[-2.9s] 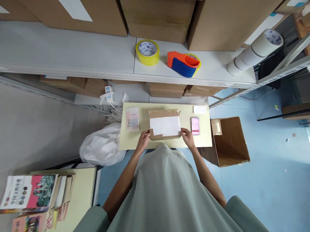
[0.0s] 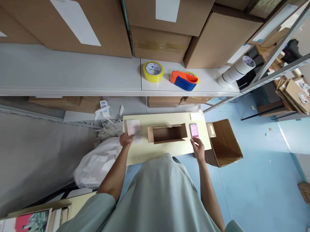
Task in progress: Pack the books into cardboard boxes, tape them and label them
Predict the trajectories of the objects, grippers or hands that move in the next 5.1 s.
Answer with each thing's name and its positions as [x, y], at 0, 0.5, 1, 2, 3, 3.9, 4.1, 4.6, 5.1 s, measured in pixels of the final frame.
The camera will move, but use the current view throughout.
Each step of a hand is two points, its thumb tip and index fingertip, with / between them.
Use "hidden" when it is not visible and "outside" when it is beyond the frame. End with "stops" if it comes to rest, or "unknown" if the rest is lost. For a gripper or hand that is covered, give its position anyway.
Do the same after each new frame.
thin book in translucent wrap: [134, 129] [141, 123] [179, 130] [167, 134] [169, 133] hidden hidden hidden hidden
left hand: [138, 132]/[131, 135] [135, 131]/[131, 131] [165, 134]/[168, 134] [158, 141]/[155, 126] [158, 141]/[153, 128] [160, 134]/[157, 128] [158, 134]/[158, 131] [159, 138]/[158, 134] [159, 138]/[158, 135]
right hand: [191, 139]/[192, 138] [178, 131]/[178, 129] [179, 132]/[177, 131] [176, 133]/[172, 133] [178, 124]/[176, 120] [177, 126]/[177, 122] [179, 129]/[178, 124] [181, 135]/[180, 129] [181, 135]/[180, 130]

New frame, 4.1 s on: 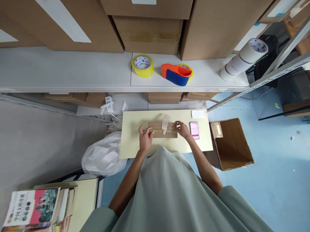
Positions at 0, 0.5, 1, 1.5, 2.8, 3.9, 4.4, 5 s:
orange and blue tape dispenser: [177, 74] [177, 74] [177, 74] [177, 74] [177, 74] [177, 74] [175, 73] [163, 130]
left hand: [152, 131]/[152, 128] [153, 135]/[152, 132] [153, 136]/[152, 132] [153, 135]/[153, 131] [153, 134]/[155, 129] [154, 117]/[156, 112] [148, 115]/[151, 111] [136, 135]/[138, 127]
right hand: [175, 127]/[174, 122] [176, 134]/[176, 127] [175, 134]/[177, 129] [176, 132]/[176, 126] [169, 114]/[171, 106] [177, 92]/[182, 80] [169, 75]/[178, 70] [158, 139]/[163, 132]

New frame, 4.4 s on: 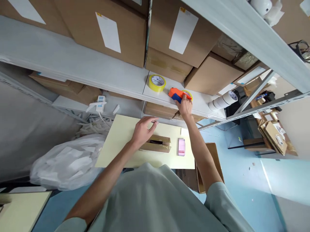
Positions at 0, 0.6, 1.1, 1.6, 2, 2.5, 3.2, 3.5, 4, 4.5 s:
small cardboard box with white labels: [156, 144] [156, 144] [156, 144] [156, 144] [156, 144] [156, 144] [151, 144] [150, 144] [153, 146] [155, 147]
orange and blue tape dispenser: [180, 96] [162, 139] [154, 151] [147, 161] [164, 157] [156, 140] [148, 142] [151, 144] [154, 148] [166, 148]
left hand: [157, 122]/[159, 120] [140, 137]/[144, 131] [133, 146]/[136, 146] [133, 154]/[137, 154] [128, 146]/[133, 145] [140, 139]/[141, 139] [143, 144]/[142, 139] [144, 148]/[145, 139] [149, 149]/[151, 143] [149, 151]/[150, 143]
right hand: [176, 97]/[182, 95] [156, 146]/[161, 141] [149, 160]/[154, 152] [141, 162]/[152, 161] [154, 156]/[166, 158] [147, 139]/[160, 142] [141, 141]/[155, 143] [143, 144]/[157, 145] [145, 148]/[159, 146] [159, 148]/[170, 148]

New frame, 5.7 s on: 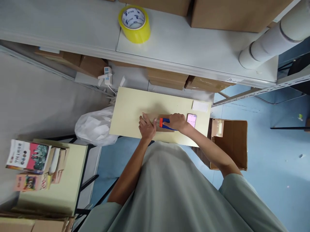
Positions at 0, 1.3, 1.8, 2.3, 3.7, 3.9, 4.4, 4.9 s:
small cardboard box with white labels: [157, 122] [163, 122] [163, 123] [160, 124] [135, 131] [140, 133] [147, 131] [145, 133]
orange and blue tape dispenser: [168, 123] [186, 126] [185, 126] [180, 120] [170, 146] [172, 142] [175, 136] [174, 132]
left hand: [156, 119]/[143, 113] [156, 119]/[142, 113] [156, 119]/[139, 114] [151, 120]/[146, 120] [144, 126]/[138, 115] [154, 122]/[151, 111] [164, 118]/[163, 109] [163, 118]/[163, 109]
right hand: [163, 123]/[170, 122] [179, 126]/[182, 127] [180, 125]/[185, 126] [178, 121]/[180, 124] [165, 150]/[174, 145] [168, 147]/[176, 140] [171, 142]/[176, 134] [169, 138]/[174, 130]

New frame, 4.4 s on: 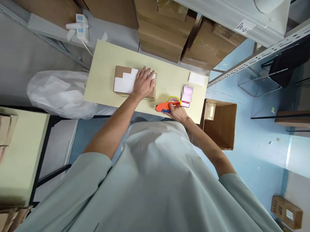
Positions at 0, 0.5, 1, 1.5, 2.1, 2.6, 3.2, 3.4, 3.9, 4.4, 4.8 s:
orange and blue tape dispenser: [168, 106] [166, 103] [166, 103] [166, 102] [156, 110] [165, 94] [167, 88] [166, 89] [150, 104] [155, 98] [167, 85]
left hand: [156, 80]/[156, 71] [155, 80]/[156, 72] [155, 80]/[156, 72] [155, 80]/[155, 71] [149, 91]/[155, 91] [148, 92]/[153, 92] [150, 93]/[155, 94] [148, 87]/[145, 80] [147, 84]/[146, 76] [148, 86]/[150, 79] [149, 88]/[152, 82]
right hand: [163, 113]/[168, 106] [161, 108]/[167, 102] [161, 108]/[166, 103] [160, 107]/[166, 102] [152, 116]/[155, 112] [162, 99]/[165, 94] [166, 93]/[166, 88] [164, 94]/[164, 88] [152, 107]/[148, 107] [156, 102]/[154, 101] [166, 89]/[166, 88]

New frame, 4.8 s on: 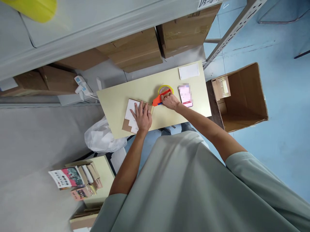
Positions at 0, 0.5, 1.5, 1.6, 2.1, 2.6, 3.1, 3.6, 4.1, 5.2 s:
small cardboard box with white labels: [138, 117] [131, 118] [138, 119] [138, 118] [138, 118] [131, 122] [131, 128] [131, 128] [139, 118] [158, 110]
orange and blue tape dispenser: [163, 96] [159, 110] [167, 99] [165, 99] [158, 97] [163, 94] outside outside stops
left hand: [149, 111]/[149, 104] [141, 108]/[136, 101] [151, 118]/[152, 113] [152, 118]/[152, 113] [152, 119]/[154, 113] [153, 112]/[151, 105] [90, 40]/outside [112, 94]/[103, 83] [127, 103]/[123, 104] [138, 115]/[144, 120]
right hand: [164, 101]/[164, 98] [164, 114]/[160, 112] [170, 102]/[168, 101] [168, 102]/[166, 101] [157, 102]/[156, 102] [157, 100]/[163, 93] outside [128, 46]/[127, 25] [156, 118]/[158, 114] [177, 100]/[176, 101]

